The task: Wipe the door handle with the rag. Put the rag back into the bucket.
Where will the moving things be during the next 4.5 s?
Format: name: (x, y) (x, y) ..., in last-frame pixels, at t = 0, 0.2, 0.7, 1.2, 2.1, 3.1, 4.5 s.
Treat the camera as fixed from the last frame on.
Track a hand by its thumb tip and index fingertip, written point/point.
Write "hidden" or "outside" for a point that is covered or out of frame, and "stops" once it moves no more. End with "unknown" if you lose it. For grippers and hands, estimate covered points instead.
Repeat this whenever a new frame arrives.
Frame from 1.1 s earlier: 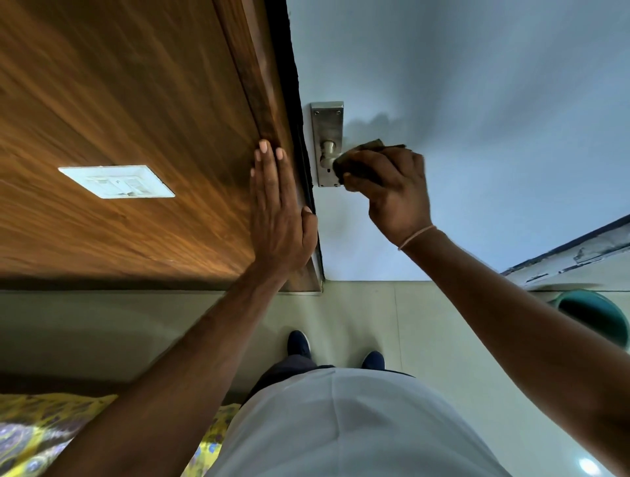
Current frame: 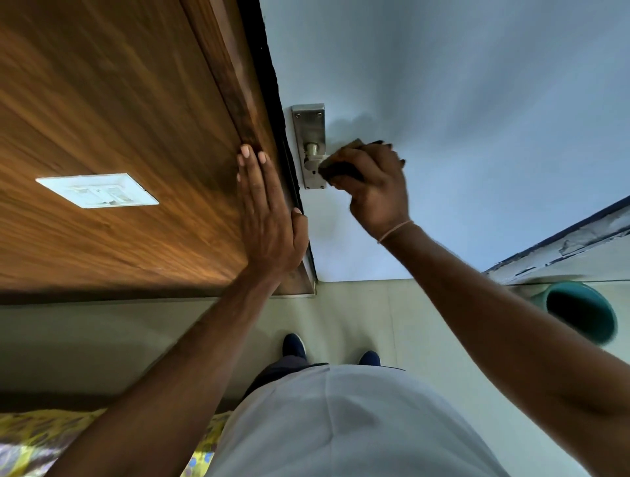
brown rag: (346, 164) (347, 165) (354, 198) (311, 176) (357, 173) (379, 172) (614, 349)
left hand: (292, 210)/(257, 158) (290, 210)/(255, 158) (291, 210)/(256, 157) (287, 209)/(256, 156) (288, 212)/(255, 157) (331, 207)/(309, 155) (613, 308)/(609, 313)
right hand: (343, 163)/(336, 164) (343, 165)/(338, 160) (350, 208)/(354, 194) (306, 177)/(305, 165) (352, 178)/(354, 166) (384, 189)/(384, 162) (615, 349)/(618, 346)

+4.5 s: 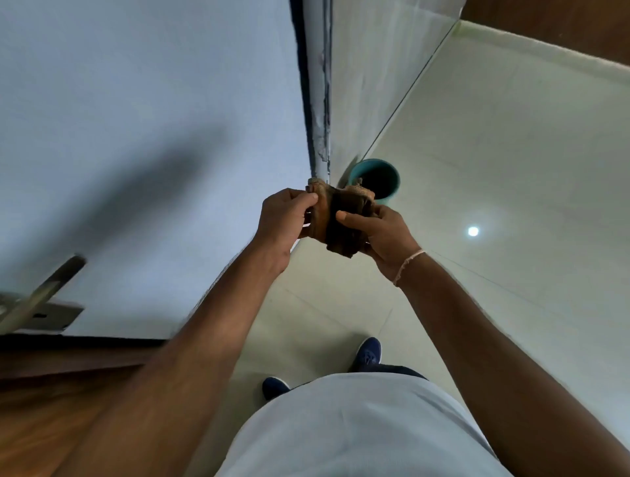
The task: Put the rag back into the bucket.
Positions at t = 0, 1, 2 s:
brown rag: (339, 216) (426, 132) (410, 132)
left hand: (311, 198)/(314, 202) (396, 108)/(394, 113) (402, 115)/(397, 124)
right hand: (337, 217)/(346, 208) (439, 136)/(443, 141) (410, 128)/(412, 134)

